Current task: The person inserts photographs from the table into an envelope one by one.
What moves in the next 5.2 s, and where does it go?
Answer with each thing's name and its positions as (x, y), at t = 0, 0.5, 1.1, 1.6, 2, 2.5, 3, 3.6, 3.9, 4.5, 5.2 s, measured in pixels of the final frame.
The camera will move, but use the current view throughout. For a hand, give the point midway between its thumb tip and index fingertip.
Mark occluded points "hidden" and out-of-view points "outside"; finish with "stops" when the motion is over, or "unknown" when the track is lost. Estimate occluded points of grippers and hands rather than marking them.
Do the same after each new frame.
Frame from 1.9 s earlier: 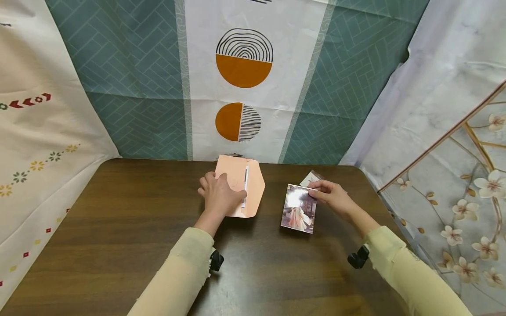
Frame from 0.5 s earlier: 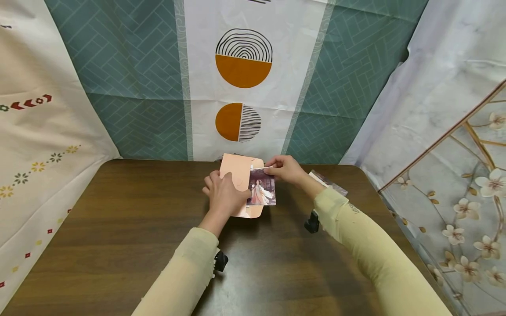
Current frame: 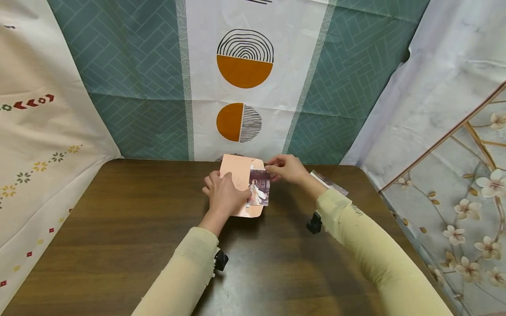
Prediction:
pale pink portrait photograph: (330, 184) (330, 184) (330, 184) (330, 184) (330, 184) (330, 184) (330, 184) (326, 189) (325, 188) (315, 196) (308, 214)
right hand: (264, 167) (267, 168) (259, 168) (257, 167) (255, 168) (260, 166) (294, 167) (321, 178) (324, 184) (319, 197) (313, 214)

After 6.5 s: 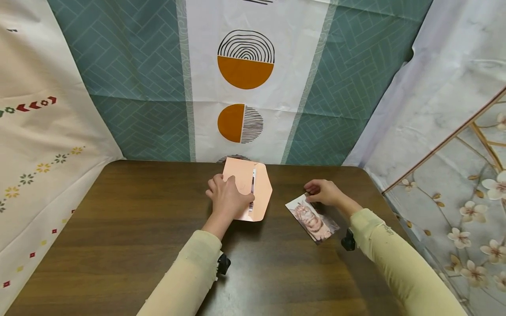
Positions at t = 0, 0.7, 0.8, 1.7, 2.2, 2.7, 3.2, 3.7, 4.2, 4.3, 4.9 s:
pale pink portrait photograph: (312, 219) (306, 217) (306, 214) (285, 200) (278, 201) (276, 199) (267, 193) (265, 193) (261, 193) stops
right hand: (304, 195) (306, 196) (306, 192) (285, 174) (277, 176) (277, 175) (269, 172) (269, 176) (265, 177) (265, 179) (260, 179)

